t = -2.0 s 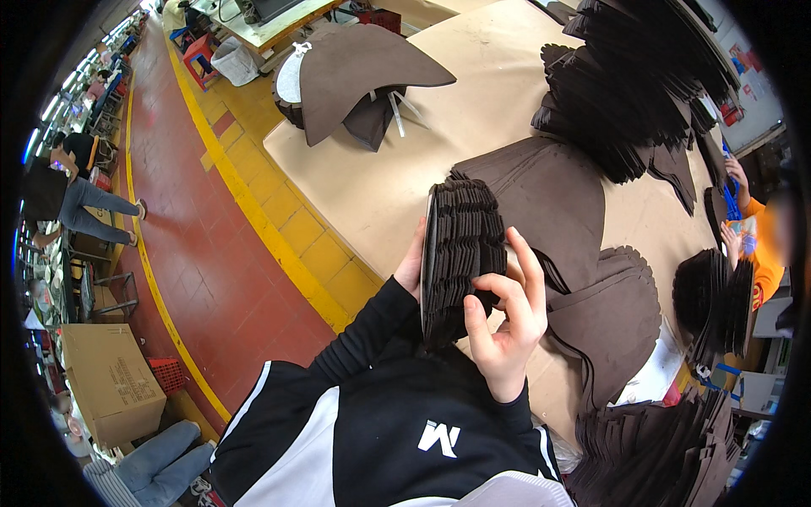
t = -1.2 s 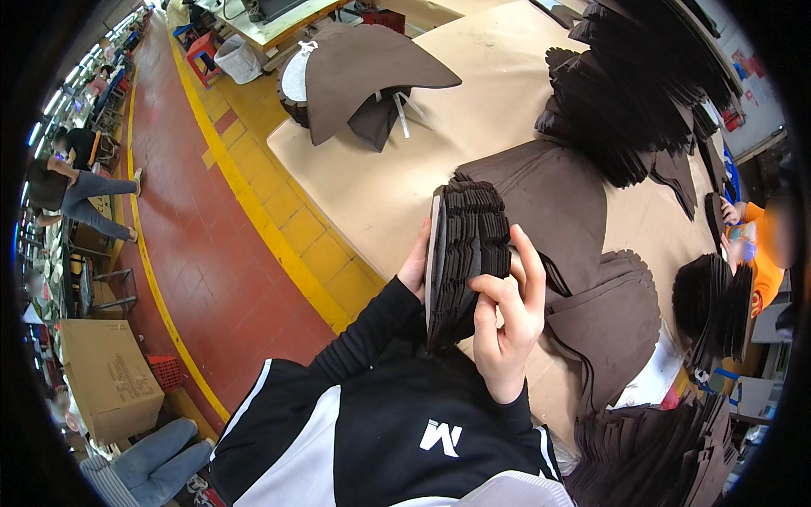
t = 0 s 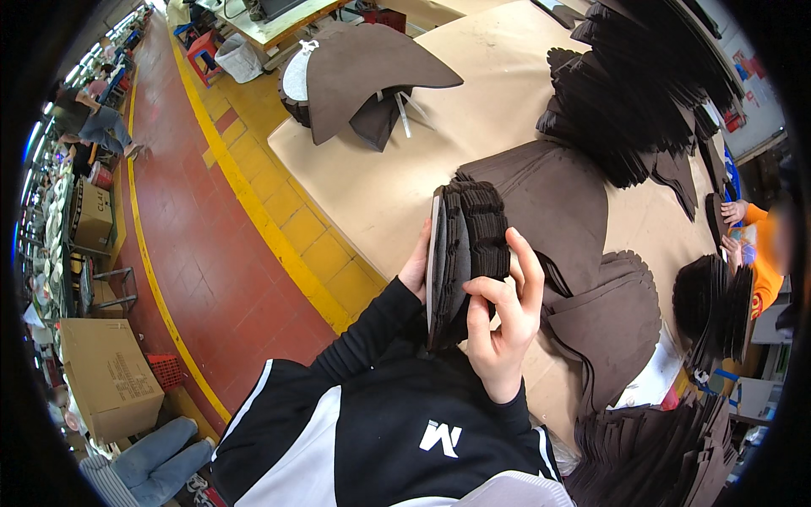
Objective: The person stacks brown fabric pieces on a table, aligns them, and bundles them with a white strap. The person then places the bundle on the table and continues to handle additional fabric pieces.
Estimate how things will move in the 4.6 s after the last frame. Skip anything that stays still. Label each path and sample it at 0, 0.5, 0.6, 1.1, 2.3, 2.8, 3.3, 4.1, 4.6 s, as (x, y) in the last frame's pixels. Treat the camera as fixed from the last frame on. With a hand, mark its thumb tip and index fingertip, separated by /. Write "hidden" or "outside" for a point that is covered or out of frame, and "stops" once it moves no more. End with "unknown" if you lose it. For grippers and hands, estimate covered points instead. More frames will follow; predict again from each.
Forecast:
stack of brown fabric pieces: (466, 256) (466, 255) (465, 255) (454, 265) (474, 274) (448, 305) (372, 211) (355, 202) (355, 202)
stack of brown fabric pieces with white lining: (549, 205) (549, 205) (549, 205) (549, 205) (549, 205) (549, 205) (549, 205) (529, 191) (539, 197)
left hand: (417, 217)/(469, 216) (423, 215)/(478, 219) (422, 215)/(478, 218) (438, 219)/(473, 227) (435, 280)/(427, 224) (415, 267)/(414, 246) (325, 219)/(326, 219) (354, 167)/(353, 155) (506, 171)/(479, 153)
right hand: (474, 298)/(472, 287) (469, 299)/(468, 288) (465, 299)/(465, 286) (495, 300)/(470, 283) (511, 302)/(549, 277) (513, 299)/(521, 289) (431, 260)/(449, 223) (580, 203)/(599, 199) (562, 223)/(594, 222)

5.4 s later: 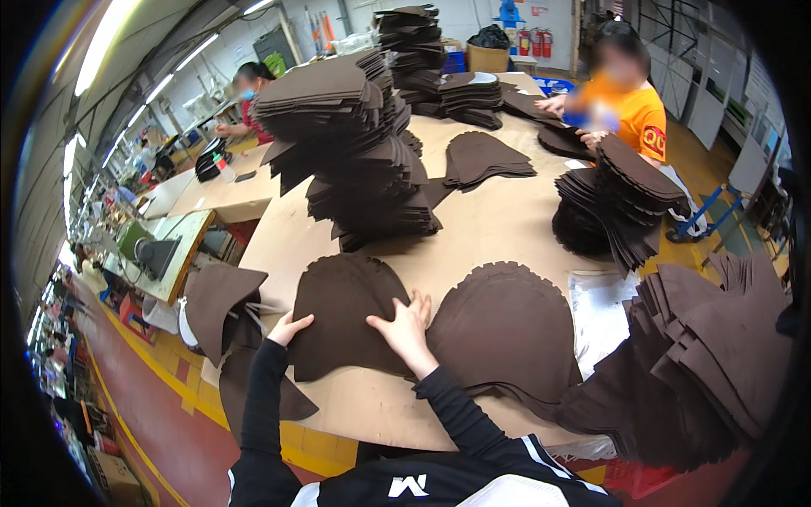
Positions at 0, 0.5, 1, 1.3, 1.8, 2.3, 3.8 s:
stack of brown fabric pieces with white lining: (348, 313) (350, 322) (326, 333) (312, 370) (372, 420) (374, 392) (382, 395)
left hand: (311, 317)/(313, 311) (316, 316)/(319, 318) (308, 370)/(296, 350) (286, 406)/(269, 384) (355, 422)/(319, 375) (355, 408)/(312, 355) (347, 400)/(337, 383)
right hand: (370, 321)/(393, 302) (374, 323)/(395, 303) (362, 338)/(378, 278) (358, 383)/(357, 342) (409, 421)/(443, 372) (408, 405)/(427, 358) (412, 388)/(418, 371)

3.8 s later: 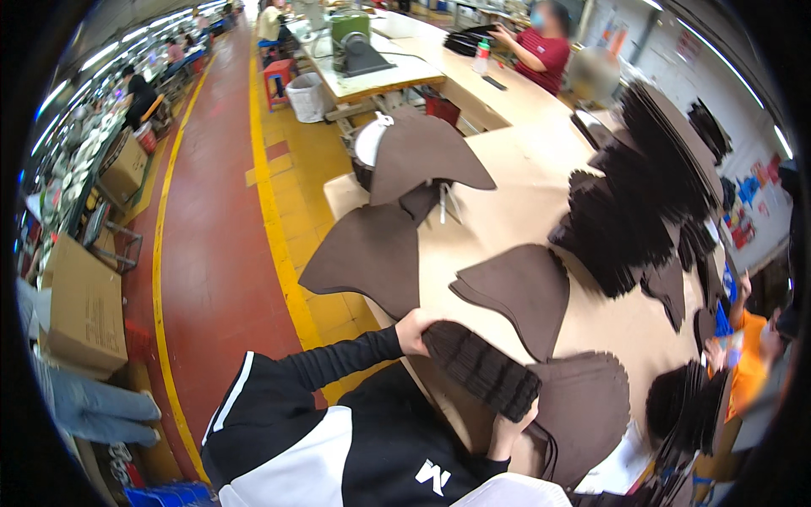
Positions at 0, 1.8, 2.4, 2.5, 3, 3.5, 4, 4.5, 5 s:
stack of brown fabric pieces with white lining: (482, 370) (479, 310) (497, 313) (498, 313) (504, 317) (507, 318) stops
left hand: (449, 344)/(455, 324) (472, 370)/(477, 340) (475, 375)/(480, 335) (476, 376)/(480, 335) (475, 381)/(474, 331) (473, 382)/(475, 330) (473, 383)/(473, 328) (468, 379)/(471, 330) (463, 374)/(470, 332)
right hand: (506, 387)/(522, 380) (498, 348)/(515, 324) (516, 341)/(521, 333) (512, 342)/(517, 337) (522, 345)/(535, 327) (526, 330)/(551, 319) (522, 329)/(538, 318) (514, 331)/(529, 319) (515, 333)/(524, 322)

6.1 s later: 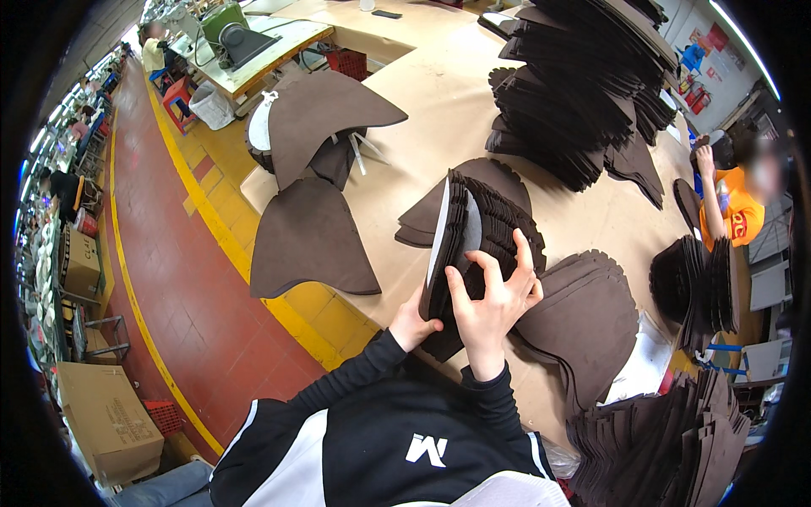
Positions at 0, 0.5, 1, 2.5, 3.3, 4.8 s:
stack of brown fabric pieces with white lining: (479, 247) (478, 248) (478, 247) (517, 288) (337, 283) (424, 289)
left hand: (442, 327)/(432, 273) (432, 326)/(432, 275) (431, 323)/(432, 274) (430, 262)/(447, 256) (303, 294)/(308, 279) (324, 196)/(334, 180)
right hand: (458, 272)/(472, 259) (468, 271)/(467, 257) (448, 280)/(465, 257) (573, 350)/(568, 303) (376, 291)/(389, 263) (539, 458)/(541, 461)

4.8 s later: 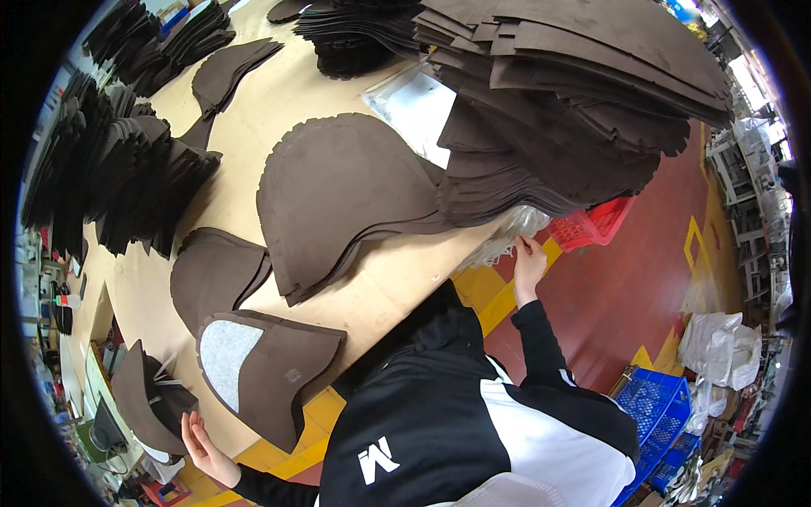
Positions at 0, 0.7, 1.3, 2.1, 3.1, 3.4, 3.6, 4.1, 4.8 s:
stack of brown fabric pieces with white lining: (266, 368) (266, 368) (266, 368) (317, 360) (321, 359) (274, 370) (214, 368) (269, 353) (269, 353)
white strap: (522, 237) (396, 289) (270, 390) (317, 365) (322, 365) (282, 379) (263, 453) (277, 410) (245, 341)
left hand: (193, 427)/(184, 413) (254, 443)/(230, 409) (263, 458)/(257, 446) (303, 416)/(308, 408) (324, 405)/(324, 394) (273, 416)/(266, 404) (223, 433)/(215, 424) (268, 414)/(260, 407) (252, 381)/(250, 374)
right hand: (521, 240)/(526, 236) (360, 337)/(357, 331) (296, 314)/(289, 313) (328, 304)/(329, 311) (319, 312)/(315, 319) (271, 319)/(266, 328) (221, 304)/(202, 314) (262, 272)/(258, 267) (251, 412)/(258, 399)

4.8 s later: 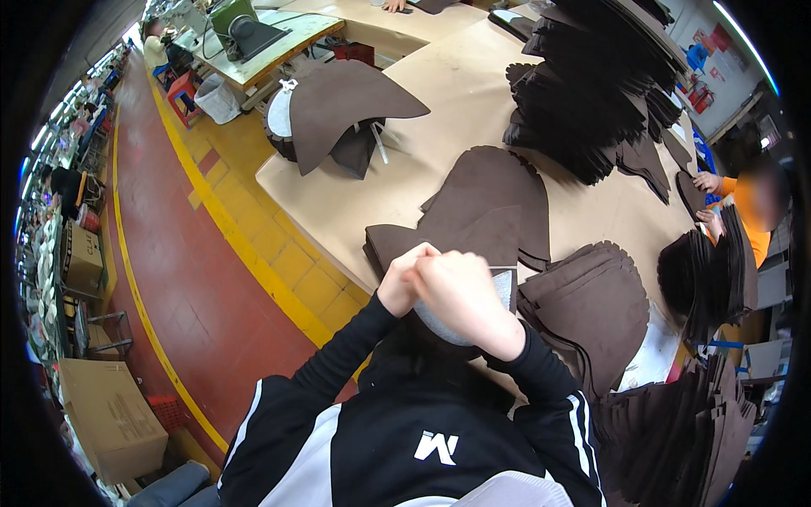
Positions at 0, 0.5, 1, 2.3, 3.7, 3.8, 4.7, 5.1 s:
white strap: (497, 267) (449, 273) (418, 266) (436, 291) (397, 282) (402, 285) (417, 266) (426, 271)
left hand: (440, 268)/(446, 265) (413, 275)/(421, 274) (407, 285)/(405, 279) (393, 280)/(393, 279) (395, 283)/(410, 290) (394, 277)/(408, 290) (394, 295)/(397, 289) (399, 301)/(398, 291)
right hand: (415, 275)/(429, 280) (407, 299)/(408, 303) (413, 277)/(415, 259) (423, 315)/(430, 330) (368, 226)/(367, 249) (379, 223)/(373, 237) (408, 298)/(404, 293) (408, 297)/(406, 292)

